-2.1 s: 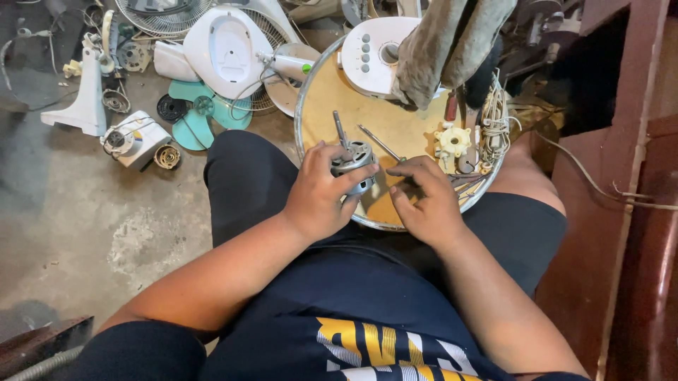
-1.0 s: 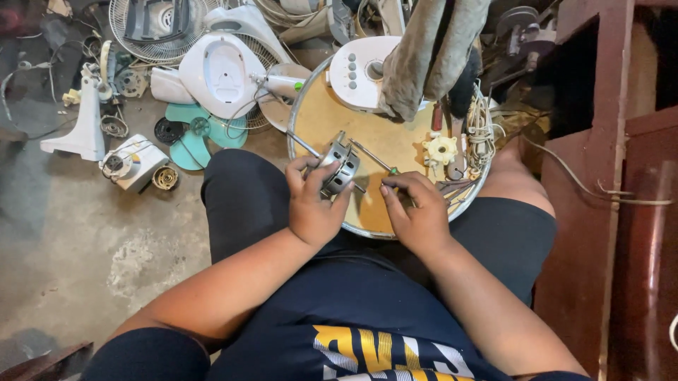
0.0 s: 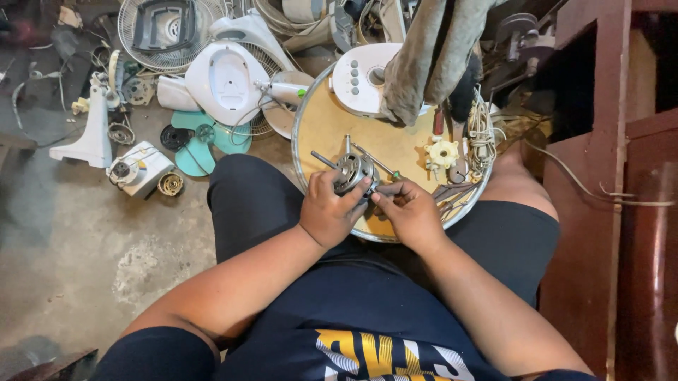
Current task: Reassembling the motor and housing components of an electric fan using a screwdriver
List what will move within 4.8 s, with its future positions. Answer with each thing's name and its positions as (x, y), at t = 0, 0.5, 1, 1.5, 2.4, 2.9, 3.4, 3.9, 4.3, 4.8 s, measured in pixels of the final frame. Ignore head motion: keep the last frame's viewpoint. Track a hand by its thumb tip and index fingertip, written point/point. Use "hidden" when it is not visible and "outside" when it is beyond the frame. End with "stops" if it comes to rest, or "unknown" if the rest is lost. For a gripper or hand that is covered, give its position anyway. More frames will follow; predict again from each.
silver fan motor with shaft: (355, 176) (365, 178) (376, 186) (378, 175) (367, 191) (366, 200) (368, 201) (366, 199) (367, 196) (367, 194)
left hand: (361, 197)/(368, 181) (367, 203)/(374, 176) (386, 202)/(384, 169) (385, 192)/(383, 158) (365, 211)/(373, 181) (371, 214)/(374, 184) (371, 218)/(368, 191) (376, 216)/(373, 187) (374, 215)/(370, 183) (374, 212)/(368, 183)
right hand: (376, 193)/(378, 189) (381, 190)/(386, 180) (394, 186)/(400, 180) (397, 178)/(398, 175) (380, 197)/(384, 194) (380, 202)/(382, 198) (379, 216)/(387, 192) (378, 220)/(381, 193) (380, 219)/(389, 187) (377, 220)/(383, 187)

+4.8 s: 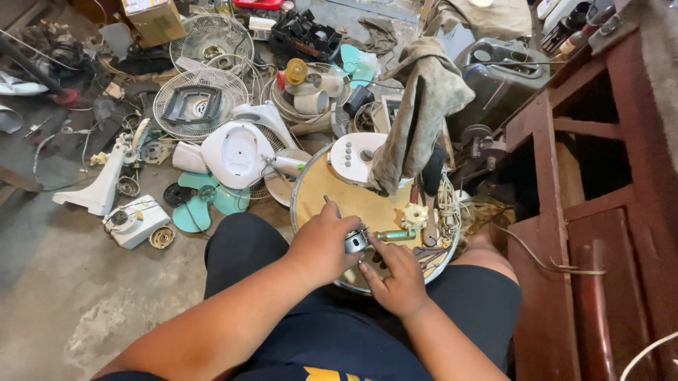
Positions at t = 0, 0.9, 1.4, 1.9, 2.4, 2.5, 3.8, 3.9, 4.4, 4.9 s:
silver fan motor with shaft: (356, 240) (359, 242) (359, 243) (363, 244) (362, 245) (361, 244) (360, 249) (363, 247) (366, 250) (367, 256)
left hand: (361, 256)/(357, 231) (360, 256)/(359, 231) (360, 255)/(359, 233) (363, 255)/(359, 236) (361, 259)/(360, 236) (362, 260)/(358, 236) (354, 258)/(360, 238) (355, 259)/(362, 237) (358, 260)/(367, 238) (361, 269)/(371, 246)
right hand: (363, 265)/(370, 236) (361, 264)/(372, 234) (362, 266)/(370, 235) (375, 263)/(381, 236) (371, 260)/(377, 236) (372, 263)/(379, 235) (367, 263)/(371, 240) (366, 260)/(372, 237) (370, 258)/(374, 243) (378, 252)/(381, 249)

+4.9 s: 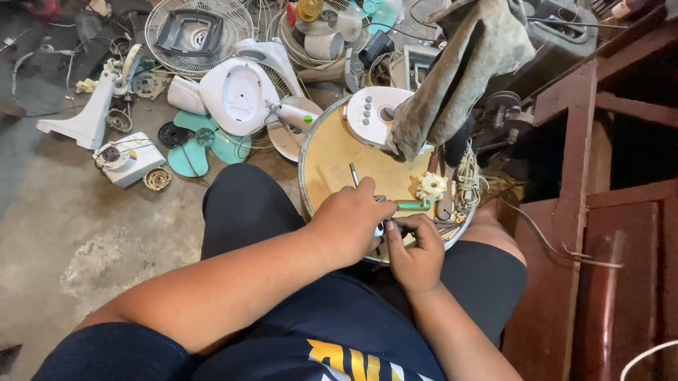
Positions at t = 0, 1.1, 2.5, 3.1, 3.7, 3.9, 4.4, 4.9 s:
silver fan motor with shaft: (379, 225) (360, 182) (387, 175) (377, 187) (366, 206) (366, 206) (375, 204) (378, 209)
left hand: (371, 238)/(385, 215) (370, 187)/(355, 158) (365, 199)/(397, 159) (367, 211)/(384, 162) (363, 217)/(372, 178) (366, 214)/(370, 180) (379, 221)/(373, 187) (372, 240)/(385, 191)
right hand: (391, 222)/(395, 219) (380, 219)/(385, 206) (378, 216)/(388, 201) (379, 218)/(396, 203) (371, 232)/(390, 196) (359, 239)/(381, 194) (372, 226)/(392, 198) (369, 224)/(397, 197)

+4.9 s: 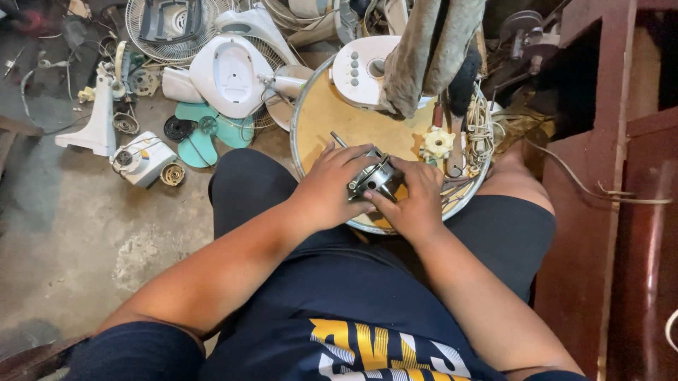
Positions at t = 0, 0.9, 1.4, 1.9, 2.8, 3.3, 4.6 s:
left hand: (371, 212)/(378, 158) (364, 196)/(379, 158) (362, 194)/(372, 155) (363, 193)/(373, 152) (363, 196)/(376, 155) stops

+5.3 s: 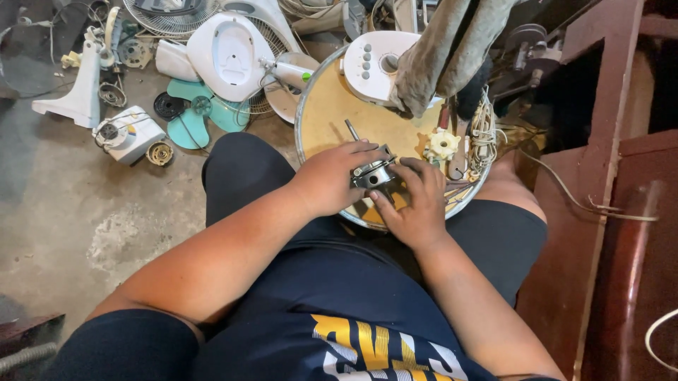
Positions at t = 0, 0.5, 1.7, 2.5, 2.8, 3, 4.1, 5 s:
silver fan motor with shaft: (372, 173) (374, 175) (371, 175) (353, 159) (352, 156) (350, 161) (364, 159) (356, 139)
green-handled screwdriver: hidden hidden hidden (383, 183) (384, 181) (382, 181) (400, 182) (394, 178)
left hand: (363, 193)/(380, 155) (366, 195)/(382, 156) (362, 196)/(380, 157) (334, 175)/(356, 143) (324, 154)/(355, 135) (334, 172)/(356, 141) (362, 173)/(358, 160) (350, 154)/(357, 123)
right hand: (372, 193)/(391, 167) (377, 190)/(397, 166) (373, 190)/(390, 168) (402, 196)/(398, 172) (398, 185)/(391, 172) (395, 182)/(390, 168) (405, 198)/(417, 189) (399, 191)/(403, 181)

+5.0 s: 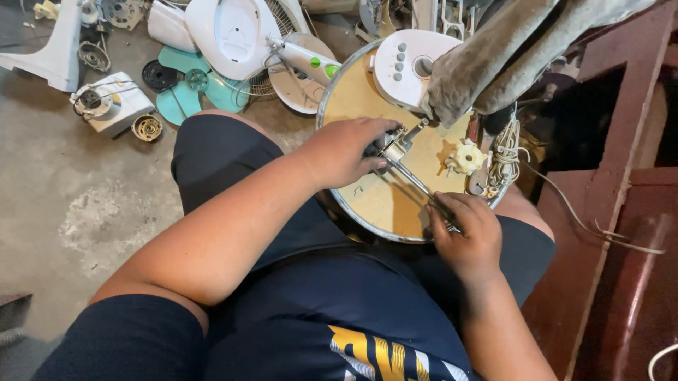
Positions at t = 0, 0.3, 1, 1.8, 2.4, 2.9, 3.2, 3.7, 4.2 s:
silver fan motor with shaft: (391, 147) (389, 148) (388, 151) (391, 150) (385, 152) (381, 162) (387, 171) (380, 167) (378, 167)
green-handled screwdriver: (426, 192) (423, 193) (423, 194) (427, 196) (411, 197) (437, 200) (430, 194) stops
left hand: (383, 162)/(393, 129) (378, 166)/(390, 131) (378, 169)/(382, 148) (381, 169)/(381, 153) (377, 163)/(384, 138) (368, 183)/(379, 147) (366, 190)/(393, 147) (353, 190)/(387, 142) (364, 194)/(389, 142)
right hand: (429, 206)/(436, 197) (427, 208)/(433, 199) (421, 211)/(427, 200) (423, 213)/(420, 194) (424, 199)/(414, 215) (455, 220)/(450, 197) (430, 215)/(438, 197) (430, 209)/(440, 200) (432, 207)/(439, 200)

